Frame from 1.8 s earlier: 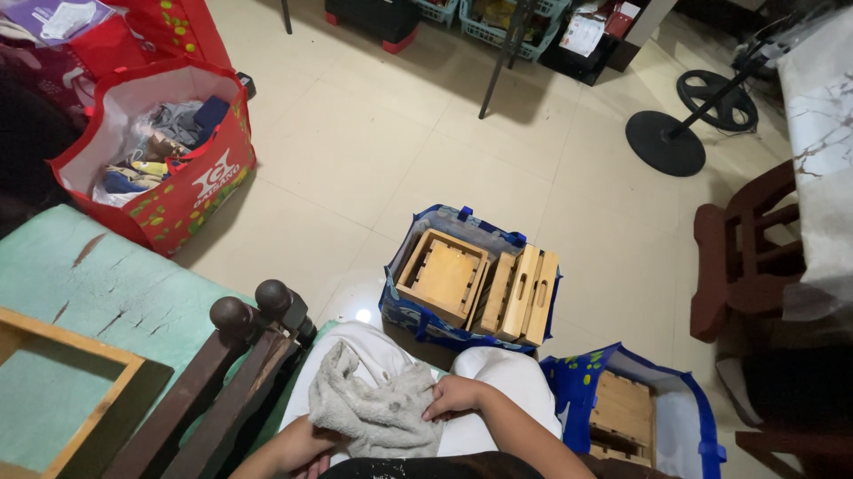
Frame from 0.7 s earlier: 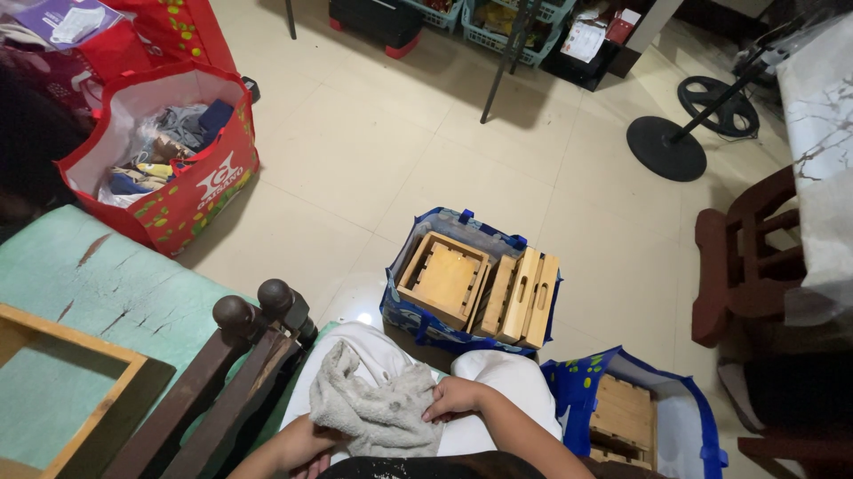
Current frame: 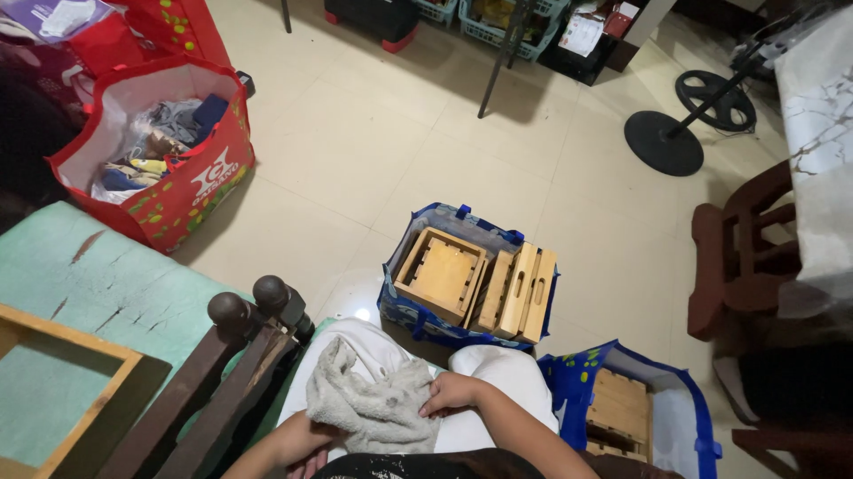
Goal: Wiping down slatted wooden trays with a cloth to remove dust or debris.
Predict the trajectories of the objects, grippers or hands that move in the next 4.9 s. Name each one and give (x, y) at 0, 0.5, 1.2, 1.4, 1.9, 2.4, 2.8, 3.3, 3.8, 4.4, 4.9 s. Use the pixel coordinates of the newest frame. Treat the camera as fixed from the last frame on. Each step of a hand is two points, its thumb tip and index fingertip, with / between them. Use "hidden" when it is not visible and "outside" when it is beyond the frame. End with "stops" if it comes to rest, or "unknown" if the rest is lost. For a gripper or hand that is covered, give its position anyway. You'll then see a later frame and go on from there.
left hand: (341, 428)/(331, 448) (343, 428)/(338, 441) (349, 436)/(352, 436) (351, 432)/(350, 436) (349, 430)/(349, 437) (352, 430)/(356, 413) (348, 434)/(353, 412) (352, 435)/(355, 427) (352, 437)/(351, 435) stops

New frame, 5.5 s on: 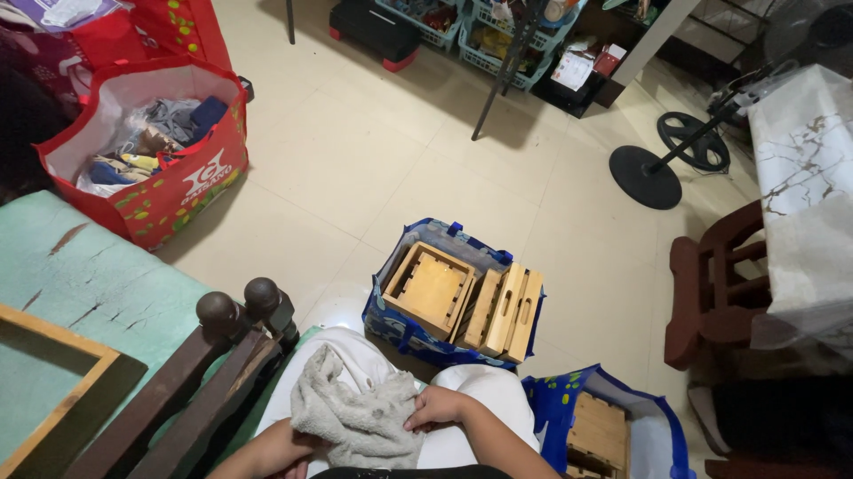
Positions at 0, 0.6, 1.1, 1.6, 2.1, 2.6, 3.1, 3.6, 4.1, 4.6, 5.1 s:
grey cloth: (352, 411) (352, 411) (353, 411) (353, 411) (354, 412) (355, 411) (356, 410) (357, 410) (368, 410) (424, 357) (457, 363)
left hand: (327, 443)/(324, 450) (328, 439)/(318, 455) (328, 438)/(320, 456) (329, 436)/(317, 459) (329, 437)/(313, 463) (330, 436)/(310, 465) (326, 434)/(308, 466) (325, 437)/(322, 452) (316, 381)/(330, 429) (337, 307)/(383, 301) (425, 323)/(449, 309)
right hand: (405, 428)/(418, 429) (405, 428)/(418, 429) (406, 428)/(419, 427) (407, 427)/(419, 427) (406, 428)/(419, 429) (407, 427)/(419, 428) (407, 426)/(418, 427) (409, 425)/(424, 422) (412, 405)/(404, 389) (514, 363)/(478, 346) (509, 452)/(526, 413)

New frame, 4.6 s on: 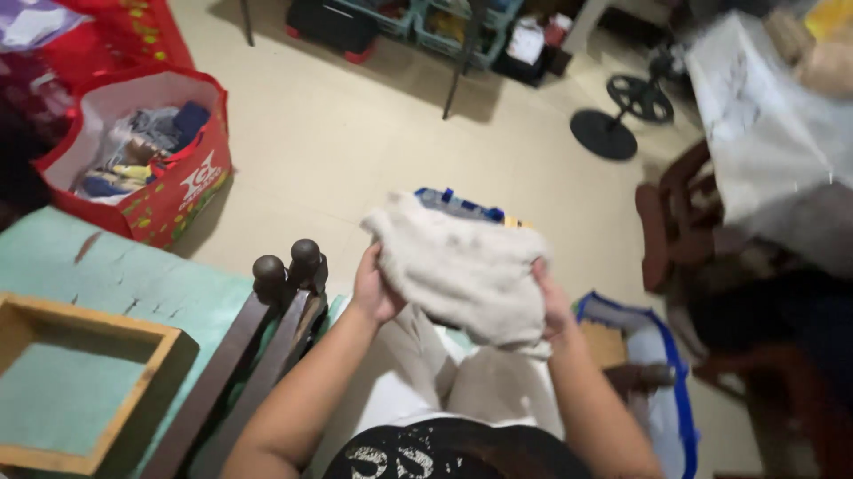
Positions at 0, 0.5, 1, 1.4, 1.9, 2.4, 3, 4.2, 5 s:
grey cloth: (461, 274) (492, 267) (498, 328) (496, 308) (541, 312) (509, 310) (531, 323) (554, 309) (550, 289)
left hand: (382, 242)/(417, 234) (465, 232)/(479, 225) (482, 271)/(495, 281) (448, 313)/(456, 308) (516, 310)/(508, 298) (492, 321)/(492, 307) (529, 316)/(526, 286) (483, 379)/(471, 365) (452, 424)/(438, 419)
right hand: (537, 262)/(502, 261) (548, 328)/(553, 301) (523, 322)/(509, 299) (523, 309)/(508, 295) (553, 306)/(548, 287) (529, 307)/(523, 293) (549, 297)/(544, 286) (587, 298)/(551, 282) (588, 287)/(565, 278)

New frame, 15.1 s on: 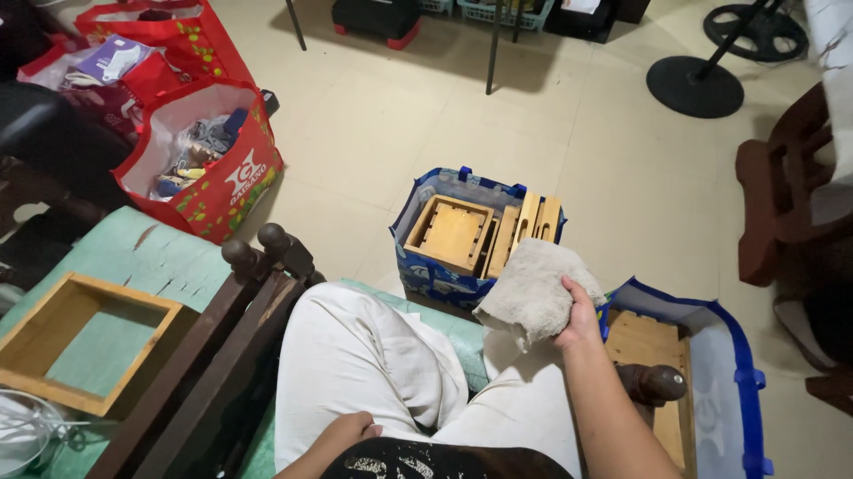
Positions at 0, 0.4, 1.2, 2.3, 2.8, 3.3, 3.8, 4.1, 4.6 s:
grey cloth: (536, 290) (532, 288) (534, 295) (537, 302) (538, 294) (549, 305) (546, 310) (550, 309) (555, 297)
left hand: (381, 428)/(367, 433) (429, 444)/(445, 445) (431, 413)/(440, 414) (386, 415)/(385, 381) (416, 357)/(415, 356) (458, 309)/(459, 306) (458, 300)/(460, 303) (455, 306)/(455, 310) (447, 322)/(449, 321)
right hand: (565, 276)/(546, 272) (562, 277)/(545, 272) (563, 282)/(546, 276) (565, 287)/(546, 281) (566, 283)/(548, 276) (576, 292)/(559, 286) (578, 301)/(562, 300) (580, 301)/(567, 299) (583, 286)/(569, 284)

